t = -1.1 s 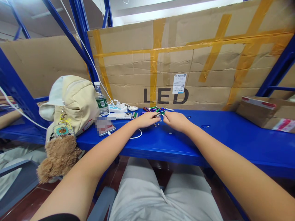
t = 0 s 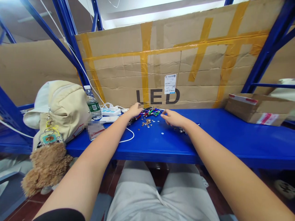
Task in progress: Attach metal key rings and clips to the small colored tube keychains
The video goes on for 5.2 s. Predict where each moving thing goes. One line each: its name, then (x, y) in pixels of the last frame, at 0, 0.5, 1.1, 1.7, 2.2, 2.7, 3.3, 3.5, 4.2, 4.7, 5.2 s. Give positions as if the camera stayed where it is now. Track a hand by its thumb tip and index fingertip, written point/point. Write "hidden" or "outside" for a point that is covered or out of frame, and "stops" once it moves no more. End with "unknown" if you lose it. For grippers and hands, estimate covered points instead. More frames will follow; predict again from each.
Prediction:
red tube keychain: hidden (139, 112) (146, 115) (149, 115) (150, 116) (149, 115) stops
left hand: (143, 109)/(142, 107) (140, 115)/(138, 116) (149, 120)/(148, 117) (149, 121)/(148, 117) (150, 121)/(151, 118) (149, 119)/(150, 116) (149, 119)/(150, 117) (148, 120)/(149, 118) (149, 120)/(151, 118) (149, 119)/(151, 117) (148, 119)/(149, 117)
right hand: (161, 115)/(162, 116) (152, 123)/(152, 124) (157, 124)/(155, 125) (159, 125)/(159, 127) (159, 125)/(157, 126) (151, 123)/(151, 123) (152, 123)/(151, 122) (154, 119)/(153, 117) (153, 113)/(153, 113) (154, 116)/(151, 115) (156, 123)/(157, 125)

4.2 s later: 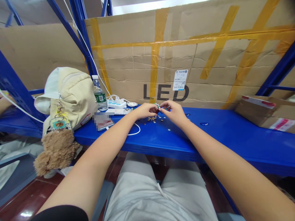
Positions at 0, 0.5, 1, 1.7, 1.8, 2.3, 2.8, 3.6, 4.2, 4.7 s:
right hand: (161, 108)/(160, 108) (161, 112)/(158, 110) (162, 119)/(163, 121) (160, 120)/(159, 121) (159, 120)/(158, 121) (162, 121)/(161, 122) (161, 121)/(161, 123) (160, 109)/(160, 110) (161, 114)/(161, 115) (160, 118)/(159, 119)

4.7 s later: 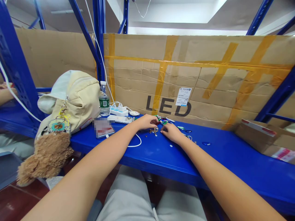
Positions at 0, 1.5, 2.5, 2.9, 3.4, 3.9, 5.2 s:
right hand: (162, 131)/(161, 132) (167, 122)/(164, 122) (163, 126)/(160, 125) (157, 136)/(152, 137) (160, 135)/(157, 136) (167, 133)/(164, 131) (163, 135)/(162, 137)

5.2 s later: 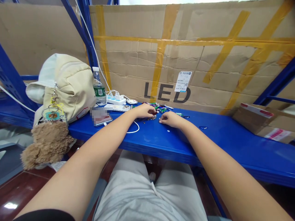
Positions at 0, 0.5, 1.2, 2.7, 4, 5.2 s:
red tube keychain: (154, 112) (155, 113) (155, 113) (155, 113) (163, 111) (162, 114)
small silver end cap: hidden hidden hidden (193, 125) (167, 110) hidden
left hand: (154, 117)/(155, 115) (154, 118)/(155, 117) (156, 117)/(156, 117) (156, 118)/(155, 117) (163, 114)/(159, 117) (160, 115)/(160, 117)
right hand: (160, 121)/(160, 123) (163, 112)/(163, 113) (176, 108)/(174, 108) (191, 125)/(193, 127) (167, 110)/(168, 111) (168, 115)/(168, 117)

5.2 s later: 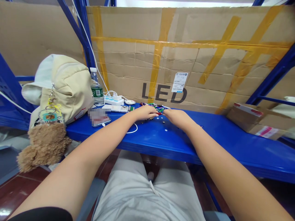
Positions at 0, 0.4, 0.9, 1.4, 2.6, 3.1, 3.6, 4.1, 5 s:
red tube keychain: (159, 114) (160, 113) (161, 112) (159, 107) (158, 112) (162, 110) (166, 105) (153, 92) (143, 98)
small silver end cap: hidden hidden hidden hidden hidden hidden (169, 105) (155, 90) (143, 94)
left hand: (158, 115)/(157, 117) (159, 115)/(156, 118) (160, 113)/(156, 114) (159, 109)/(157, 108) (157, 115)/(157, 115) (161, 112)/(158, 111) (164, 108)/(166, 108) (153, 95)/(154, 97) (146, 99)/(147, 100)
right hand: (166, 115)/(165, 117) (166, 114)/(165, 116) (164, 112)/(165, 118) (182, 107)/(183, 112) (162, 111)/(162, 117) (165, 109)/(166, 115) (168, 101)/(171, 111) (175, 98)/(175, 106) (179, 114)/(177, 115)

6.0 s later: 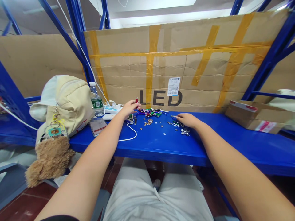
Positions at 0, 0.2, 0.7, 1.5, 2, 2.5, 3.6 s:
red tube keychain: (136, 102) (137, 102) (141, 103) (151, 110) (152, 111) (153, 113) (154, 116)
small silver end cap: hidden hidden (142, 100) (154, 108) hidden hidden hidden
metal key ring with clip: hidden hidden hidden (157, 105) (158, 109) (159, 112) (158, 116)
left hand: (139, 102)/(140, 103) (139, 103)/(140, 104) (143, 105)/(144, 104) (156, 110)/(151, 114) (157, 114)/(153, 117) (157, 115)/(152, 118) (155, 120)/(151, 121)
right hand: (176, 117)/(175, 119) (174, 117)/(173, 118) (155, 111)/(156, 111) (157, 105)/(157, 107) (158, 110)/(161, 114) (159, 114)/(162, 113) (158, 116)/(161, 115)

